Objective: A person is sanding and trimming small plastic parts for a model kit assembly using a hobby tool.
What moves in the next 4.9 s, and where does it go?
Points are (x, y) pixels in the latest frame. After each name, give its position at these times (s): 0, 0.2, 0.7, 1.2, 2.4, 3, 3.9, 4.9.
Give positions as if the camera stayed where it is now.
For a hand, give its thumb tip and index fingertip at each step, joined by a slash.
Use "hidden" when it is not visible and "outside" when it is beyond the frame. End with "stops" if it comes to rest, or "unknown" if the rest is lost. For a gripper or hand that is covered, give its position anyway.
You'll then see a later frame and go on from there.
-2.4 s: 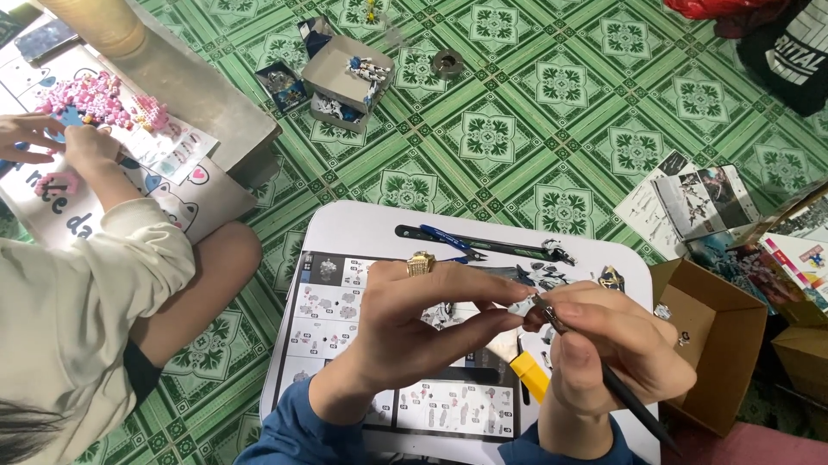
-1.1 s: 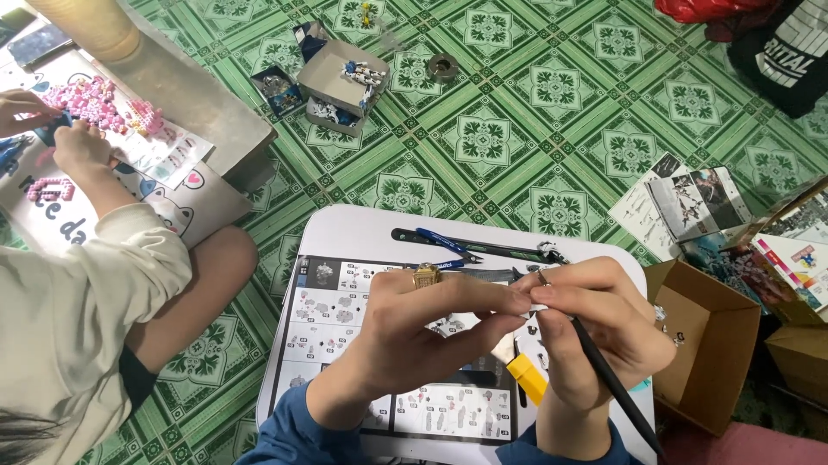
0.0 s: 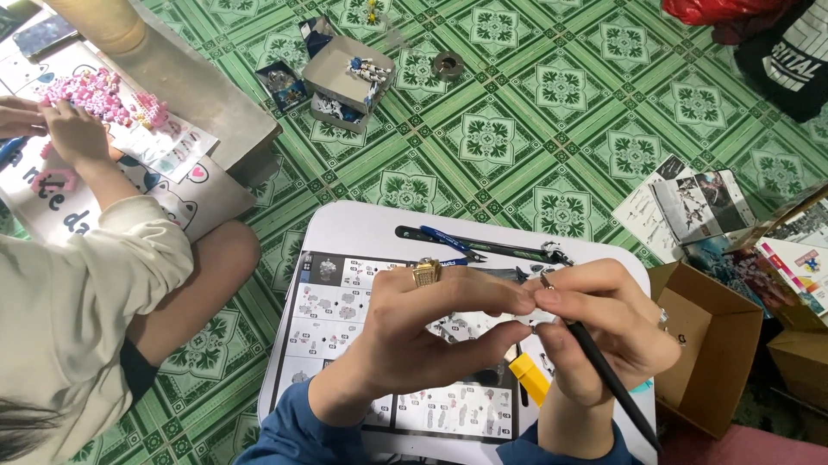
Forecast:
black hobby knife: (595, 358) (596, 361) (602, 369) (617, 375) (610, 389) (629, 385) (600, 365) (602, 349)
small white plastic model part: (537, 318) (536, 318) (539, 322) (535, 321) (526, 306) (531, 301) (532, 313) (538, 304)
left hand: (519, 332)/(517, 308) (516, 330)/(518, 317) (521, 336)/(515, 315) (516, 332)/(519, 319) (510, 324)/(518, 313) (513, 314)/(514, 295) (519, 325)/(525, 307) (524, 326)/(527, 301)
right hand: (547, 329)/(549, 296) (546, 321)/(546, 297) (553, 335)/(557, 301) (579, 334)/(591, 303) (576, 354)/(577, 334) (603, 365)/(590, 328) (539, 327)/(551, 294) (549, 306)/(536, 291)

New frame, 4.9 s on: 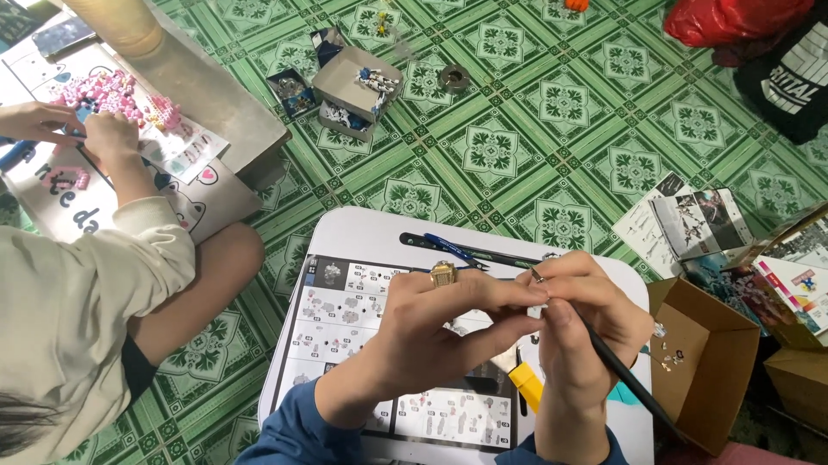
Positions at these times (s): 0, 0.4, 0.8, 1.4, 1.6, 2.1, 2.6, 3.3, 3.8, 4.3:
black hobby knife: (604, 350) (646, 367) (625, 389) (615, 386) (611, 384) (629, 377) (640, 384) (663, 391) (642, 398) (635, 397)
small white plastic model part: (543, 305) (519, 298) (531, 316) (535, 323) (535, 321) (531, 329) (529, 331) (531, 329) (537, 335) (537, 334)
left hand: (529, 326)/(534, 301) (517, 321)/(514, 289) (521, 334)/(525, 304) (526, 339)/(536, 307) (525, 337)/(533, 306) (521, 349)/(533, 316) (520, 352)/(533, 320) (522, 349)/(530, 318) (534, 356)/(531, 323) (535, 357)/(535, 323)
right hand: (553, 308)/(541, 293) (627, 336)/(626, 314) (580, 368)/(585, 334) (582, 372)/(584, 345) (565, 363)/(576, 337) (607, 366)/(602, 338) (614, 373)/(612, 330) (625, 373)/(614, 343) (621, 394)/(604, 354) (597, 380)/(590, 348)

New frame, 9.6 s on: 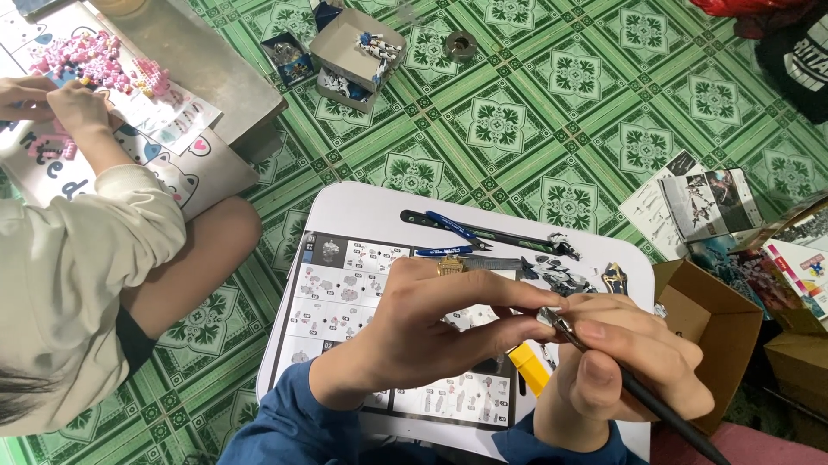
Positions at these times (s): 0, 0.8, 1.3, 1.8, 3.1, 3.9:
black hobby knife: (635, 386) (732, 374) (646, 370) (615, 367) stops
small white plastic model part: (546, 316) (538, 294) (550, 286) (543, 288) (553, 300) (554, 300)
left hand: (538, 334)/(543, 307) (525, 310)/(540, 283) (539, 307)/(544, 281) (527, 294)/(544, 274) (540, 309)/(542, 287) (541, 315)/(557, 295)
right hand: (595, 361)/(596, 335) (743, 368)/(690, 340) (615, 342)/(608, 299) (585, 317)/(587, 294) (563, 317)/(594, 300) (574, 318)/(599, 311)

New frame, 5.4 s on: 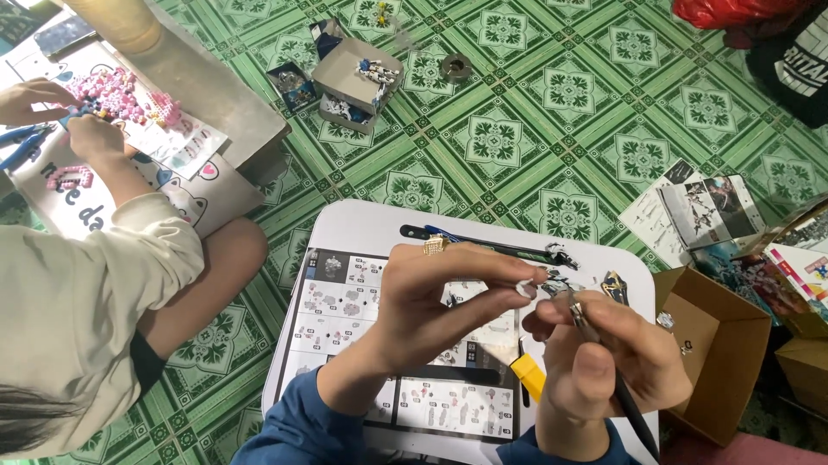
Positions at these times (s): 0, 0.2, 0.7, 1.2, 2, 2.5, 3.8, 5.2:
black hobby knife: (617, 384) (604, 386) (588, 388) (584, 388) (582, 386) (587, 387) (574, 337) (592, 354)
small white plastic model part: (525, 288) (516, 281) (517, 298) (517, 304) (518, 305) (523, 304) (525, 278) (531, 304)
left hand: (520, 308)/(525, 280) (516, 303)/(516, 272) (509, 308)/(508, 289) (513, 309)/(515, 294) (512, 308)/(516, 296) (516, 306)/(517, 291) (524, 301)/(517, 270) (523, 319)/(518, 308)
right hand: (596, 361)/(608, 315) (582, 356)/(578, 323) (557, 356)/(563, 328) (554, 358)/(559, 332) (550, 354)/(556, 331) (554, 353)/(562, 325) (525, 293)/(540, 278) (536, 311)/(541, 294)

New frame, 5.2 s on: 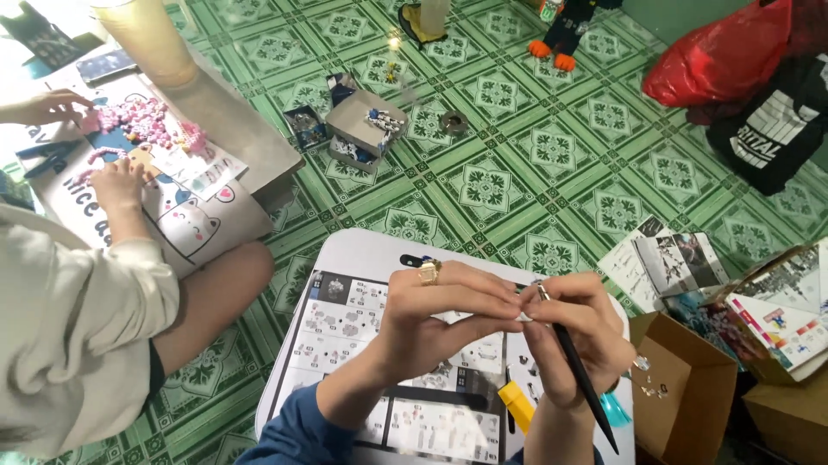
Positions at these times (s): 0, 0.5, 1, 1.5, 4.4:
black hobby knife: (576, 366) (545, 387) (523, 402) (506, 414) (482, 369)
small white plastic model part: (523, 316) (434, 322) (411, 338) (427, 334) (426, 330)
left hand: (515, 329)/(511, 316) (428, 333)/(425, 321) (409, 341)/(410, 331) (422, 341)/(426, 331) (419, 331)/(424, 326)
right hand: (526, 326)/(531, 310) (557, 422)/(564, 441) outside (478, 379)/(482, 381) (617, 381)/(619, 378)

